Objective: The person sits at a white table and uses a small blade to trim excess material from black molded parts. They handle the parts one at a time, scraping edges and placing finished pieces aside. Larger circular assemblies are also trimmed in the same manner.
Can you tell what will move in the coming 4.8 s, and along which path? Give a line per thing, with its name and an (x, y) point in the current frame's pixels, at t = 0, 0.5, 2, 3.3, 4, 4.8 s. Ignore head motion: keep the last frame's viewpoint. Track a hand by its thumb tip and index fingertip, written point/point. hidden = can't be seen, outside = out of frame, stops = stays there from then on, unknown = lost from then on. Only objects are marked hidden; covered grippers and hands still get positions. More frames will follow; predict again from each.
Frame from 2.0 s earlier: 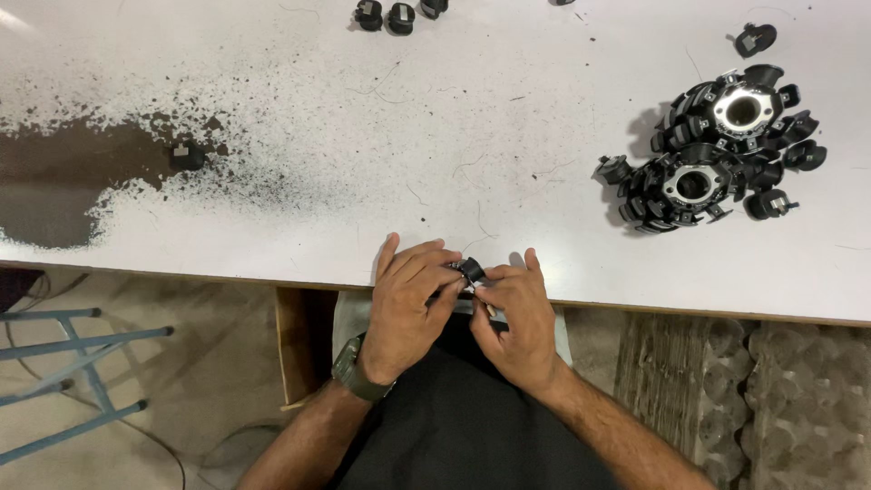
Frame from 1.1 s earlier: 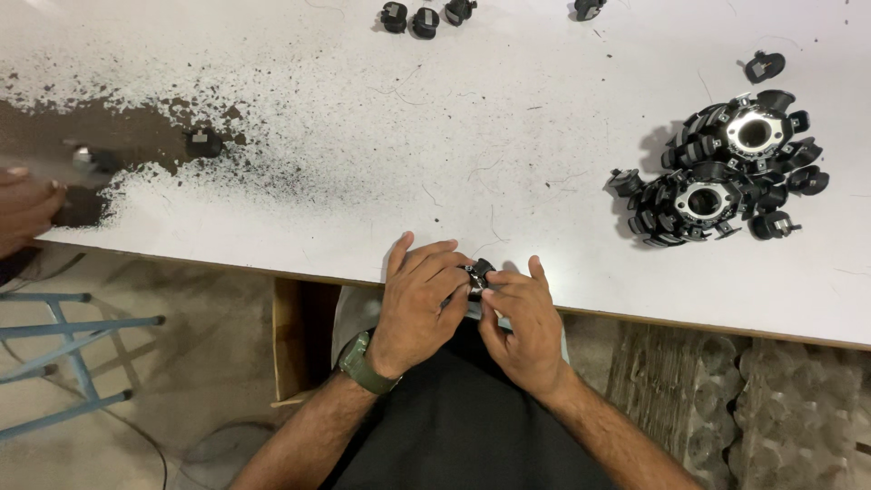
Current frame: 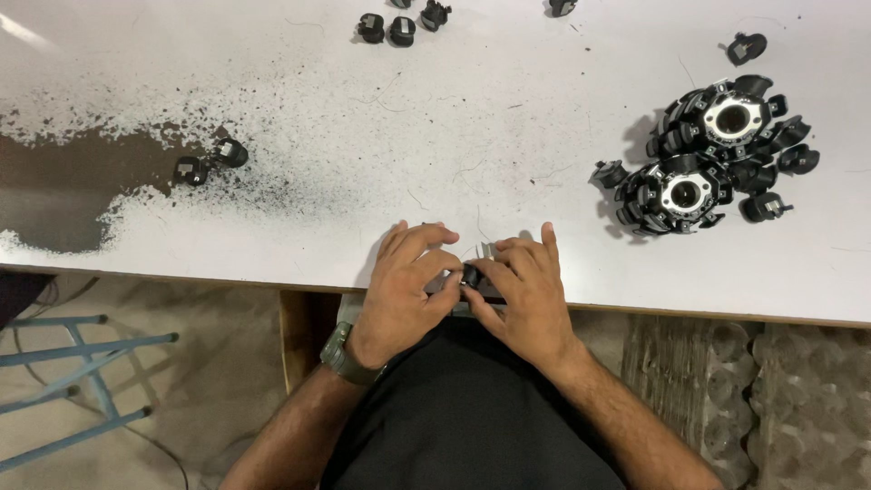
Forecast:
small trimming blade: (486, 252) (484, 255) (482, 298) (550, 247) (536, 251) (494, 255)
small black molded part: (470, 276) (469, 278) (474, 280) (655, 83) stops
small black molded part: (231, 152) (231, 152) (231, 152) (233, 150) (442, 229) (480, 280)
left hand: (454, 277)/(457, 270) (452, 296)/(454, 287) (457, 289)/(452, 293) (274, 151)/(202, 115) (441, 267)/(410, 251) (469, 291)/(476, 269)
right hand: (467, 294)/(475, 263) (469, 299)/(476, 268) (486, 309)/(486, 296) (552, 261)/(561, 245) (543, 267)/(542, 254) (484, 298)/(488, 268)

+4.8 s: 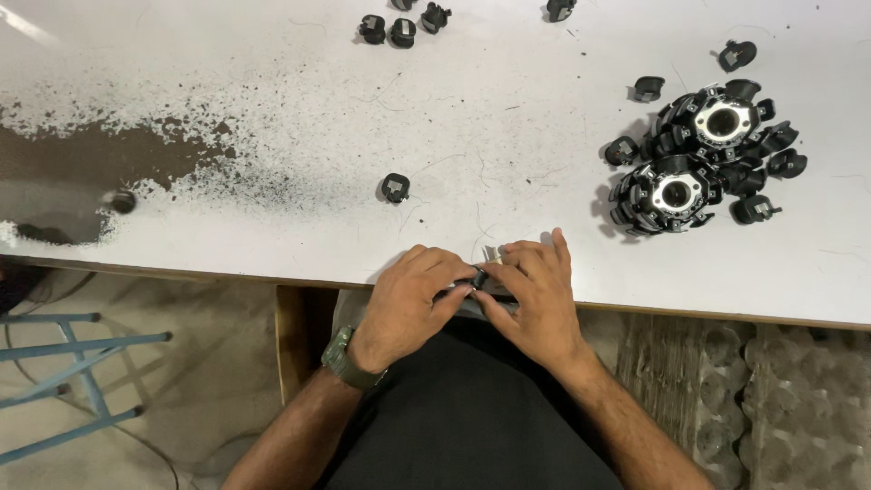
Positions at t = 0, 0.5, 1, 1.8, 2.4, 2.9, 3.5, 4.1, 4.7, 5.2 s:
small trimming blade: (490, 255) (496, 257) (498, 258) (482, 296) (483, 304) (477, 296) (496, 280) (495, 256) stops
left hand: (465, 289)/(472, 268) (446, 284)/(448, 272) (456, 291)/(458, 282) (459, 295)/(461, 285) (457, 292)/(458, 286) (460, 294)/(463, 288) (453, 286)/(446, 263) (447, 285)/(447, 270) (445, 283)/(444, 273) (453, 277)/(455, 267)
right hand: (480, 298)/(484, 268) (478, 294)/(491, 269) (477, 296)/(492, 272) (482, 308)/(487, 297) (479, 308)/(484, 300) (479, 309)/(480, 307) (502, 298)/(487, 286) (474, 292)/(485, 269) stops

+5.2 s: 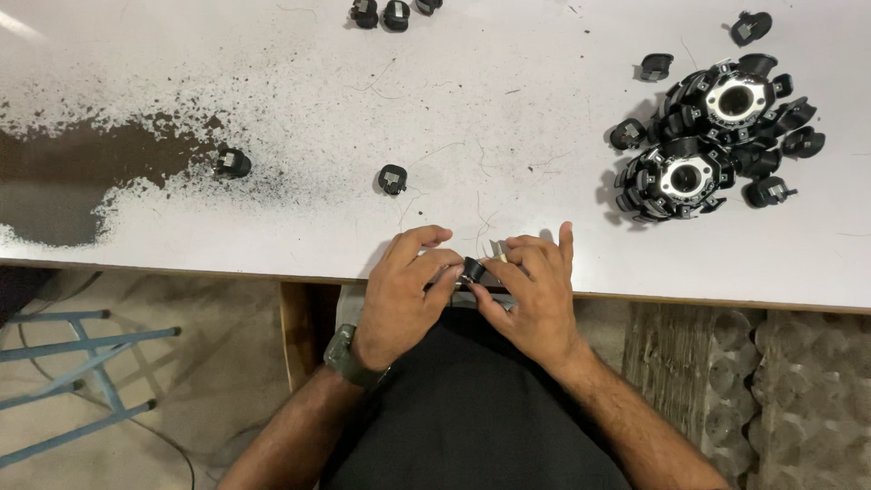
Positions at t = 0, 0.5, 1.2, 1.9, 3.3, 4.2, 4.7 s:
small trimming blade: (497, 250) (506, 271) (484, 291) (524, 251) (481, 282) (478, 278) (509, 239)
small black molded part: (392, 178) (392, 178) (392, 178) (429, 196) (475, 263) stops
small black molded part: (472, 271) (477, 274) (478, 274) (561, 226) stops
left hand: (456, 269)/(457, 259) (458, 281)/(452, 280) (464, 282)/(460, 277) (435, 208)/(415, 184) (465, 285)/(465, 282) (462, 278)/(466, 271) (460, 268)/(457, 251)
right hand: (476, 289)/(485, 263) (493, 294)/(495, 282) (489, 302)/(487, 292) (525, 272)/(517, 261) (484, 295)/(487, 281) (485, 292)/(479, 286) (482, 281)/(496, 253)

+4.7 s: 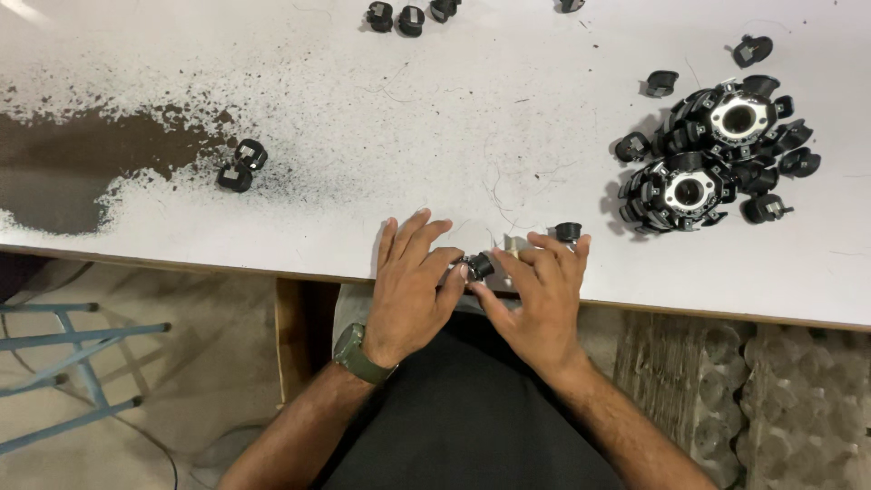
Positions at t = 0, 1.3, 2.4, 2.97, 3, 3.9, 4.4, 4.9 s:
small trimming blade: (510, 245) (501, 255) (494, 255) (506, 272) (499, 281) (485, 297) (549, 251) (500, 251)
small black molded part: (478, 267) (479, 273) (477, 273) (480, 279) (483, 281) (484, 281) (534, 208) (534, 208)
small black molded part: (234, 177) (234, 177) (234, 177) (234, 177) (234, 177) (234, 177) (286, 201) (462, 270)
left hand: (461, 272)/(459, 255) (465, 274)/(470, 267) (462, 276)/(463, 268) (463, 279)/(455, 276) (464, 279)/(456, 277) (470, 288)/(463, 284) (288, 186)/(254, 187) (450, 287)/(460, 259)
right hand: (482, 287)/(497, 259) (473, 290)/(488, 266) (470, 292)/(483, 266) (489, 295)/(494, 279) (489, 298)/(494, 285) (490, 309)/(492, 300) (543, 270)/(551, 263) (482, 297)/(488, 263)

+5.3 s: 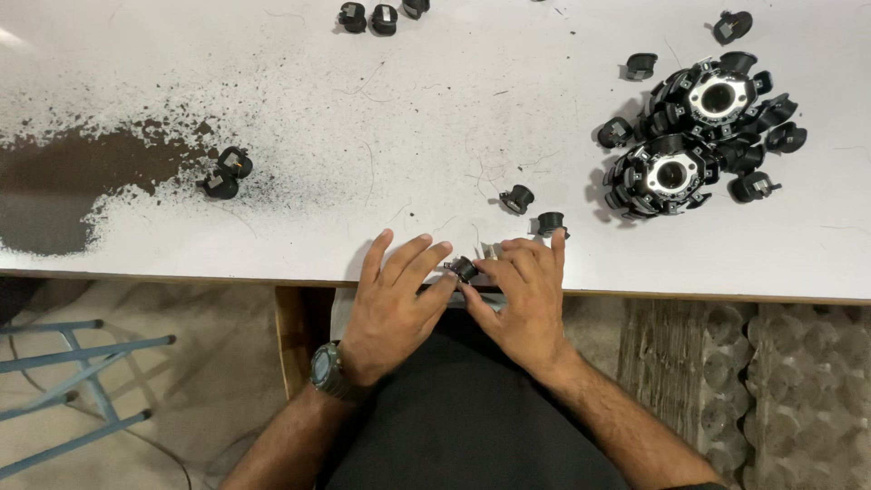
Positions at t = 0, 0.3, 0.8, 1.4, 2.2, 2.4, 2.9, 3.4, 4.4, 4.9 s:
small trimming blade: (489, 252) (478, 289) (471, 287) (469, 288) (460, 276) (480, 276) (481, 247) (472, 255) (482, 251) (479, 253)
left hand: (444, 296)/(449, 279) (448, 290)/(449, 280) (449, 289)/(449, 281) (452, 284)/(450, 283) (452, 288)/(453, 278) (432, 279)/(440, 249) (439, 275)/(442, 263) (451, 289)/(453, 273) (444, 264)/(436, 267) (447, 276)/(447, 276)
right hand: (468, 290)/(479, 264) (476, 297)/(482, 284) (471, 298)/(475, 290) (470, 299)/(472, 290) (471, 292)/(462, 286) (483, 285)/(469, 278) (459, 286)/(469, 258) (460, 299)/(466, 271) (463, 296)/(471, 268) (464, 293)/(473, 268)

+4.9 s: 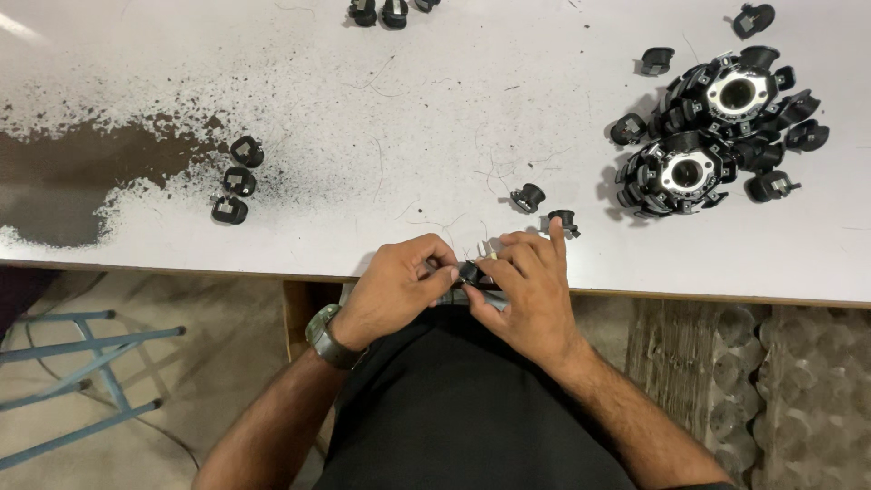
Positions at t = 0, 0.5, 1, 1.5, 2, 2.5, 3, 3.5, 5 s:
small trimming blade: (487, 250) (500, 244) (484, 282) (484, 280) (519, 274) (495, 257) (491, 219) (476, 216) (469, 273)
small black molded part: (470, 272) (473, 267) (479, 265) (479, 265) (493, 244) (548, 209) stops
small black molded part: (229, 210) (229, 210) (229, 210) (229, 210) (229, 210) (267, 208) (443, 235) (450, 239) (457, 255)
left hand: (454, 273)/(454, 273) (457, 269)/(460, 268) (467, 271)/(465, 272) (468, 273)/(467, 273) (475, 269)/(474, 263) (290, 218)/(268, 200) (451, 249)/(435, 218) (439, 266)/(461, 226) (456, 274)/(453, 266)
right hand: (471, 291)/(480, 266) (487, 283)/(495, 263) (489, 295)/(493, 288) (490, 295)/(494, 288) (510, 264)/(513, 258) (503, 280)/(493, 270) (480, 267)/(481, 229) (460, 260)/(471, 224) (469, 285)/(472, 273)

